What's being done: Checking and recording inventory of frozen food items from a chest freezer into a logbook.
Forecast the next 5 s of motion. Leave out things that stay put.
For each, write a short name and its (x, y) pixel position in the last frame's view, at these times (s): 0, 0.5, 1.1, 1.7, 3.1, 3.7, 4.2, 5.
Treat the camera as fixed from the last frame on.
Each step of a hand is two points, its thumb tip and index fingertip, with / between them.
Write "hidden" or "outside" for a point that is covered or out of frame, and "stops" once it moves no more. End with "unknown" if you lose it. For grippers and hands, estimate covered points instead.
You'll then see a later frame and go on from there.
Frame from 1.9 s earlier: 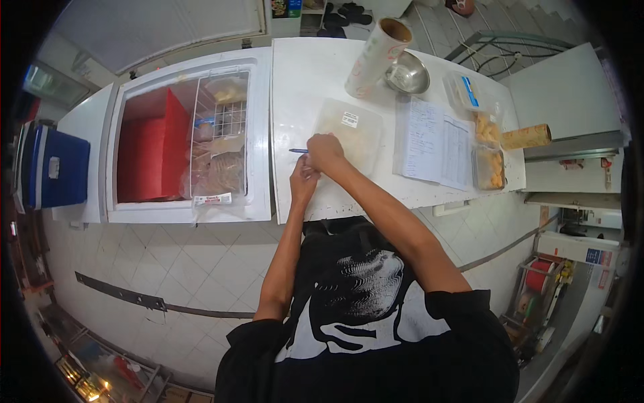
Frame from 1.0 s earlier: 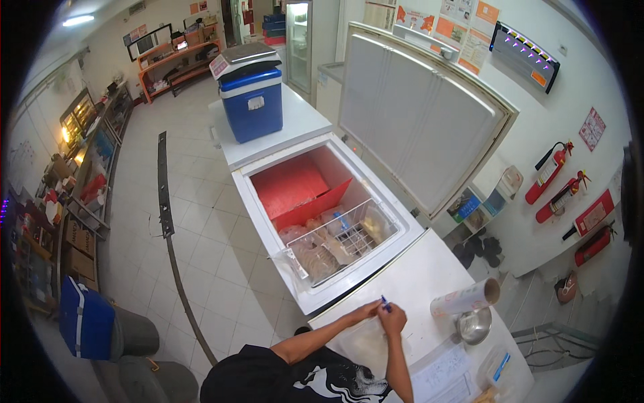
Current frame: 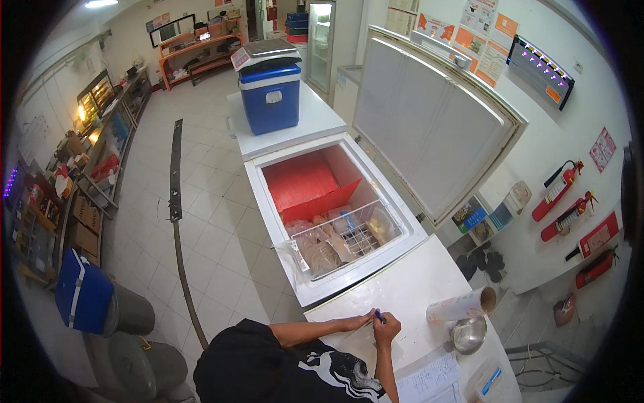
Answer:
blue ballpoint pen: (380, 316) (388, 339) (360, 390) (362, 331) (395, 315) (368, 347) (372, 336) (411, 339)
clear plastic container of cheese slices: (360, 345) (371, 327) (383, 319) (392, 314) stops
translucent container lid: (362, 343) (400, 329) (388, 364) stops
clear plastic sheet: hidden hidden (370, 317) (371, 316) (370, 314) (363, 324) (364, 324) (392, 298)
translucent plastic liner bag: hidden hidden (371, 316) (381, 312) (395, 308) stops
left hand: (374, 309)/(379, 314) (367, 305)/(371, 310) (346, 316)/(369, 307) (386, 291)/(384, 288) (344, 322)/(345, 318) (343, 321)/(348, 320) (357, 316)/(362, 314) (381, 272)/(381, 271)
right hand: (376, 310)/(378, 317) (394, 322)/(395, 340) (366, 379)/(367, 389) (364, 337)/(365, 328) (396, 317)/(400, 310) (367, 352)/(370, 343) (360, 341)/(369, 333) (412, 337)/(419, 336)

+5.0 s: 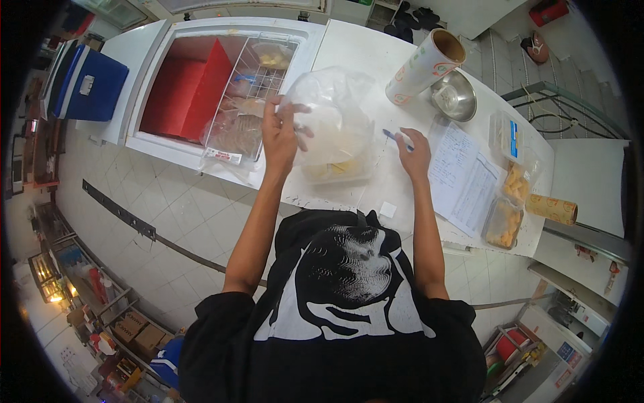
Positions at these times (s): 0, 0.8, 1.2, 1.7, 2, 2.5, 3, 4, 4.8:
clear plastic sheet: (332, 116) (370, 151) (371, 161) (423, 151) (370, 137) hidden hidden hidden hidden
translucent plastic liner bag: (329, 135) (329, 135) (329, 135) (342, 141) (333, 138) (330, 132) (328, 118) (324, 122) (322, 119)
left hand: (289, 102)/(290, 101) (363, 145)/(356, 131) (368, 159)/(362, 141) (326, 154)/(330, 135) (308, 140)/(309, 126) (312, 118)/(309, 115) (293, 100)/(291, 107) (298, 126)/(296, 123) (299, 125)/(297, 124)
right hand: (396, 136)/(404, 130) (384, 140)/(377, 132) (394, 158)/(370, 133) (421, 149)/(433, 138) (372, 149)/(377, 124) (354, 182)/(345, 164) (350, 168)/(341, 156) (346, 169)/(336, 155) (331, 162)/(313, 154)

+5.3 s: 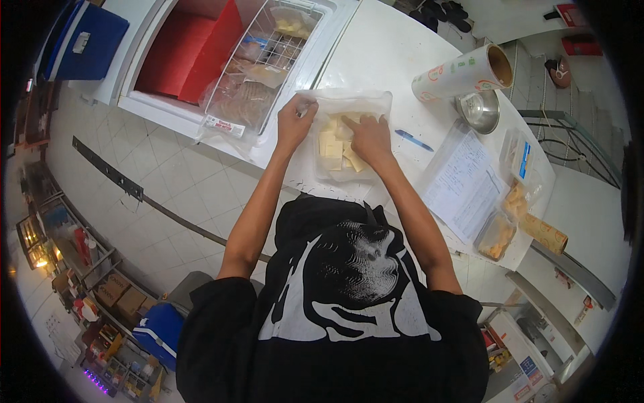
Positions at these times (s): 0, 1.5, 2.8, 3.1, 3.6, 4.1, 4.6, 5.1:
right hand: (356, 134)/(345, 117) (392, 145)/(390, 108) (394, 170)/(386, 155) (363, 181)/(353, 159) (336, 165)/(332, 140) (342, 156)/(340, 130) (349, 146)/(350, 124) (378, 149)/(384, 121)

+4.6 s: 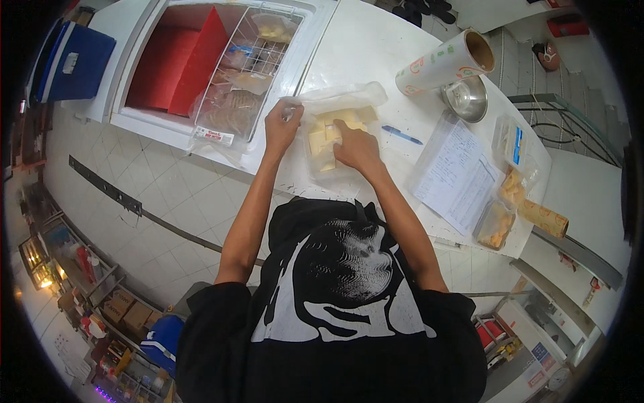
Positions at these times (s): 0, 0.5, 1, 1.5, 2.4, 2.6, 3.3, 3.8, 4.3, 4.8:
left hand: (301, 107)/(298, 104) (302, 107)/(299, 104) (302, 107)/(299, 104) (300, 108)/(298, 104) (270, 109)/(265, 99) (308, 109)/(308, 100) (457, 212)/(456, 207) (494, 236)/(491, 234) (527, 246)/(527, 245) (517, 241)/(515, 240)
right hand: (338, 145)/(337, 123) (366, 146)/(370, 117) (372, 157)/(373, 134) (359, 185)/(357, 160) (424, 208)/(420, 206) (362, 252)/(364, 252) (490, 271)/(487, 269) (592, 290)/(593, 287) unknown

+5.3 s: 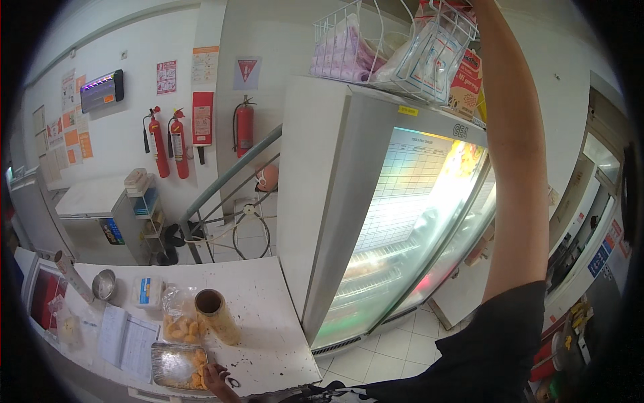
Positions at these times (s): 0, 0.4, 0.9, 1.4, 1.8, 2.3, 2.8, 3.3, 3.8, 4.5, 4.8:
clear disposable glove: hidden hidden (223, 391) outside outside (114, 399) (91, 388) hidden hidden hidden hidden
left hand: (208, 366)/(215, 368) (202, 375)/(209, 376) (209, 398)/(202, 391) outside unknown

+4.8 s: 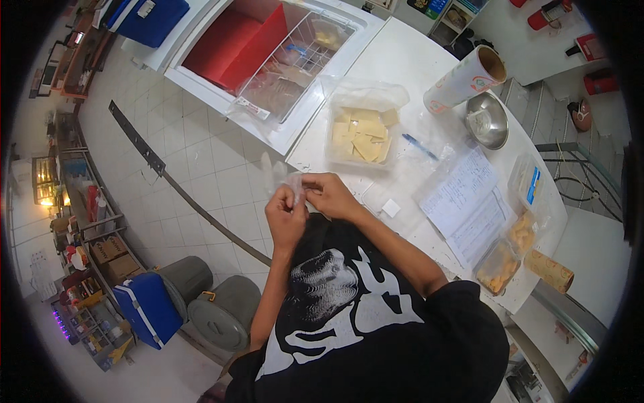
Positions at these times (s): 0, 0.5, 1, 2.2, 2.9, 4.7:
clear disposable glove: (285, 181) (273, 124) (243, 129) outside (340, 2) (411, 152)
left hand: (298, 188)/(288, 205) (302, 166)/(293, 185) (293, 147)/(282, 168) (281, 95)/(260, 106) (327, 92)/(318, 92) (399, 203)/(399, 198)
right hand: (300, 197)/(293, 177) (296, 125)/(284, 115) (260, 119)/(259, 99) (287, 42)/outside outside (405, 124)/(394, 102)

